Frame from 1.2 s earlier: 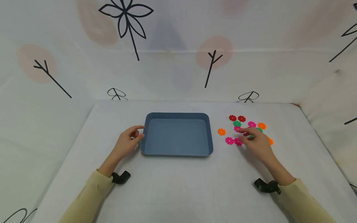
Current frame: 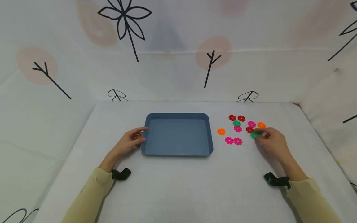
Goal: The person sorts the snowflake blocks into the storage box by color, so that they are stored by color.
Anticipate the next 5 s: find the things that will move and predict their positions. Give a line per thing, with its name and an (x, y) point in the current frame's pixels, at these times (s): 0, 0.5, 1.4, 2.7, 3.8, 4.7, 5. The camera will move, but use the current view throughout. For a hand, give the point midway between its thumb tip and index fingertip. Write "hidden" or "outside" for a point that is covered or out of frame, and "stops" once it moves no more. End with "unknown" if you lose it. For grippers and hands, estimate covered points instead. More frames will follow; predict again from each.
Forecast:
green snowflake block: (254, 136) (255, 137) (248, 134) (194, 118) (163, 123) (161, 125) (161, 124)
right hand: (262, 136) (261, 138) (254, 132) (201, 116) (169, 119) (167, 125) (167, 124)

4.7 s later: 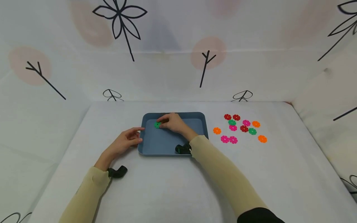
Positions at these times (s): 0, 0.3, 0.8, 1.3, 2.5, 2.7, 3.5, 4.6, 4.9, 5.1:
right hand: (163, 124) (163, 124) (163, 123) (163, 123) (172, 113) (182, 109) (244, 114) (261, 131) stops

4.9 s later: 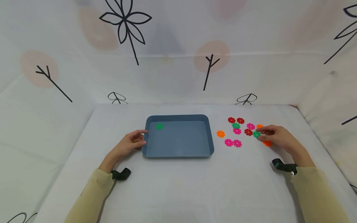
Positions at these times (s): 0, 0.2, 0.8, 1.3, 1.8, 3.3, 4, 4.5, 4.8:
green snowflake block: (257, 134) (256, 134) (257, 135) (258, 136) (256, 134) (196, 125) (171, 132) (161, 132) (161, 133)
right hand: (264, 135) (264, 135) (264, 134) (265, 133) (264, 130) (202, 122) (176, 129) (168, 130) (167, 130)

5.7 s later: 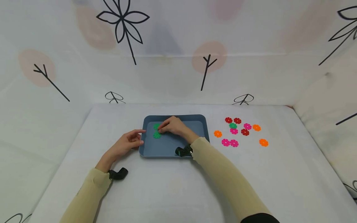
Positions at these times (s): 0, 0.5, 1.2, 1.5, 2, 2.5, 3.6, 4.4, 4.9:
green snowflake block: (233, 126) (233, 126) (233, 126) (233, 126) (233, 126) (232, 126) (229, 125) (204, 123) (184, 127)
right hand: (163, 131) (164, 128) (194, 112) (216, 110) (237, 123) (237, 125) (234, 124) (211, 121) (189, 125)

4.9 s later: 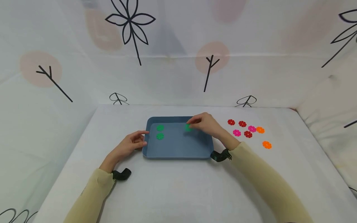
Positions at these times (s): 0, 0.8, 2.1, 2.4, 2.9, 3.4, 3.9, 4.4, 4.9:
green snowflake block: (188, 128) (165, 139) (160, 144) stops
right hand: (193, 126) (171, 137) (165, 141) (165, 141) (166, 140) (178, 128) (210, 114) (244, 117) (249, 121)

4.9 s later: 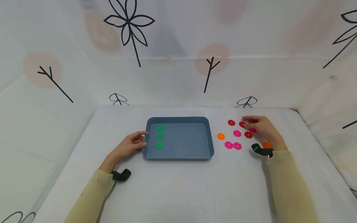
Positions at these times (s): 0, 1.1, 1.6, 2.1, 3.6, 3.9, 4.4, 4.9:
red snowflake block: (243, 124) (243, 124) (243, 123) (243, 124) (221, 116) (203, 118) (183, 123) (173, 127)
right hand: (249, 122) (249, 122) (248, 123) (247, 125) (228, 114) (210, 116) (189, 122) (180, 125)

